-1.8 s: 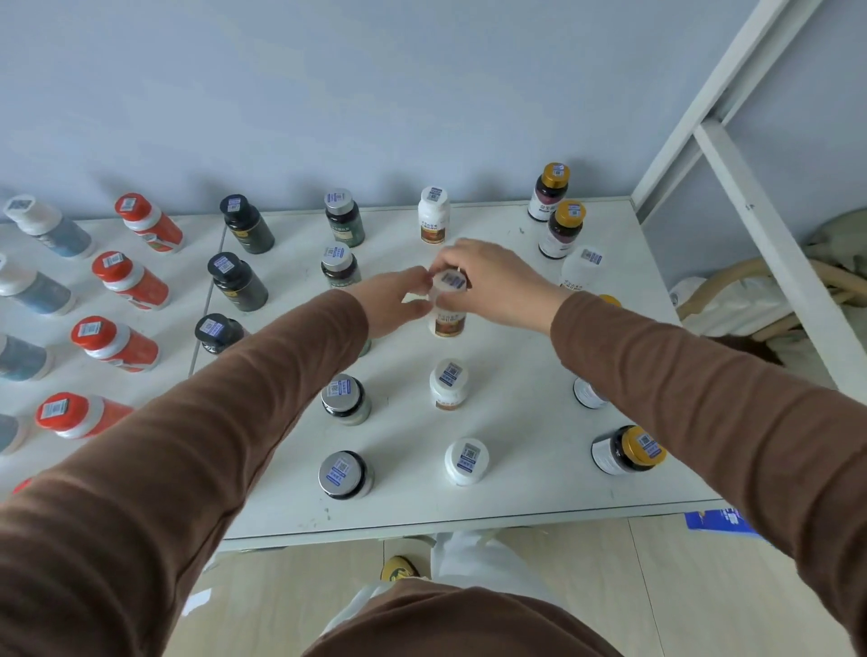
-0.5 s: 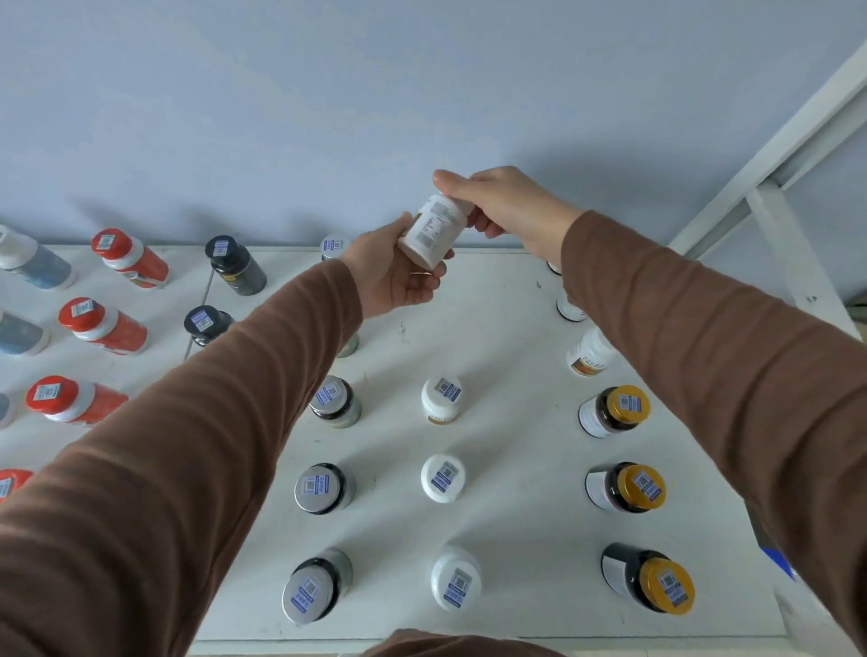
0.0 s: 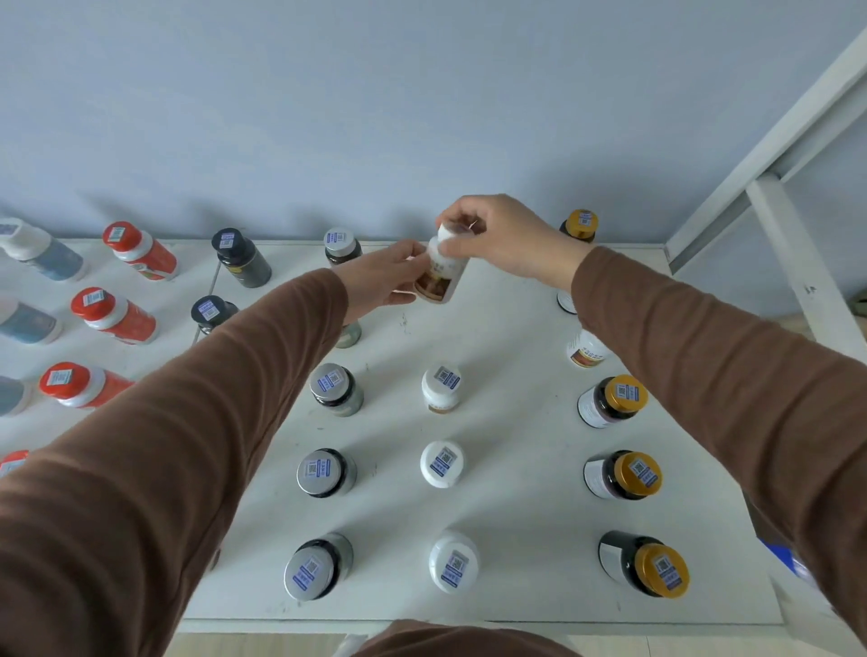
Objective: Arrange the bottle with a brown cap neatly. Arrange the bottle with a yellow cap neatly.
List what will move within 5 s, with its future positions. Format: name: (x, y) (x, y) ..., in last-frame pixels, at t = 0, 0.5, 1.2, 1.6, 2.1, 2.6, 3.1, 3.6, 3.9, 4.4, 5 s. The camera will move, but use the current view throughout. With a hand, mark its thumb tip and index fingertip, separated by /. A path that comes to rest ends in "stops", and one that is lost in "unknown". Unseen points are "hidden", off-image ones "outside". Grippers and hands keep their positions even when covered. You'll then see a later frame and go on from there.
white bottle with brown label: (443, 264) (436, 319) stops
left hand: (432, 261)/(439, 268) (407, 307)/(409, 287) (499, 548)/(498, 492) outside/(598, 601) (645, 647)/(593, 594) (640, 638)/(591, 597) (594, 592)/(588, 546) (619, 542)/(650, 575) (624, 547)/(639, 560) (617, 565)/(613, 520) (613, 452)/(611, 450)
right hand: (441, 244)/(440, 231) (434, 326)/(422, 291) (616, 552)/(604, 502) (739, 651)/(725, 617) (701, 639)/(709, 601) (698, 627)/(709, 600) (711, 617)/(704, 555) (693, 545)/(686, 552) (681, 554)/(670, 537) (654, 603)/(634, 542) (647, 456)/(641, 424)

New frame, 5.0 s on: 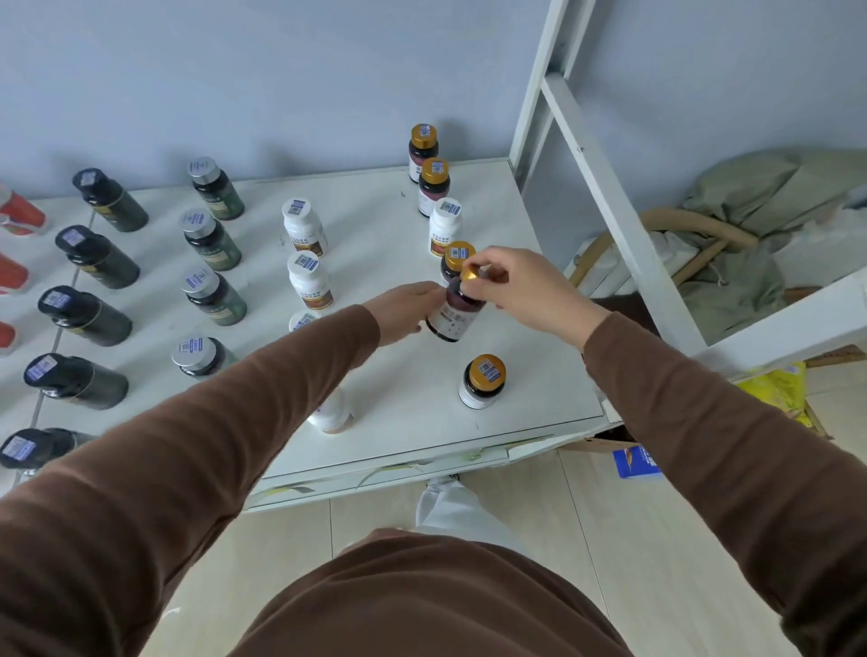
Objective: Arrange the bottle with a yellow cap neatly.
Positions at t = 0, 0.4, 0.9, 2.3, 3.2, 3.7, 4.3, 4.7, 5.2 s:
white bottle with brown label: (444, 225) (444, 225) (444, 225) (444, 225) (444, 225) (425, 183) (401, 147) (315, 162) (299, 180)
dark bottle with yellow cap: (458, 306) (449, 284) (465, 319) stops
dark bottle with yellow cap: (457, 260) (457, 260) (457, 260) (448, 228) (452, 273) stops
left hand: (445, 294)/(453, 301) (436, 256)/(464, 296) (439, 317)/(445, 297) (428, 214)/(447, 230) (406, 223)/(407, 208) (403, 157)/(429, 195) (387, 138)/(397, 145) (271, 166)/(271, 152) (266, 174)/(264, 159)
right hand: (462, 283)/(464, 268) (460, 228)/(474, 263) (459, 319)/(453, 287) (444, 187)/(442, 188) (452, 207)/(445, 181) (430, 128)/(445, 159) (392, 112)/(400, 110) (303, 150)/(311, 136) (288, 178)/(293, 150)

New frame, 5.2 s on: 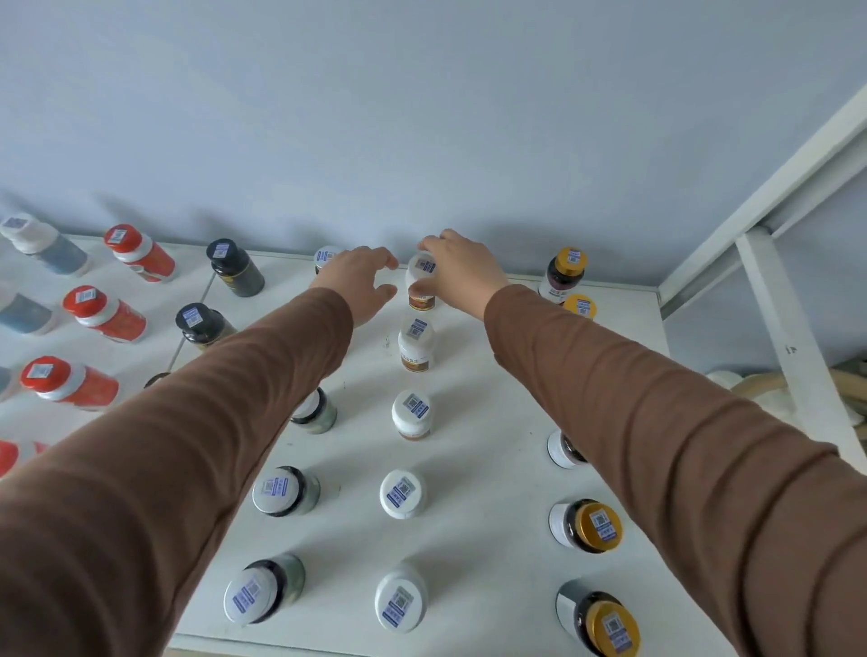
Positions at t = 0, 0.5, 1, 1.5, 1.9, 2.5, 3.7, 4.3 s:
dark bottle with yellow cap: (578, 309) (567, 323) (577, 319) (587, 334) (577, 363) (568, 368) stops
dark bottle with yellow cap: (562, 274) (562, 274) (562, 274) (562, 274) (562, 274) (563, 276) (564, 271) (560, 300)
left hand: (392, 283)/(393, 262) (505, 303)/(509, 283) (567, 293)/(584, 339) (579, 312)/(598, 354) (558, 359)/(563, 343) (529, 304)/(527, 286) (558, 270)/(563, 276) (532, 317)/(528, 287)
right hand: (413, 288)/(424, 253) (571, 318)/(566, 292) (603, 279)/(606, 309) (618, 303)/(609, 308) (581, 369)/(584, 332) (589, 276)/(578, 242) (575, 246)/(572, 240) (566, 298)/(563, 272)

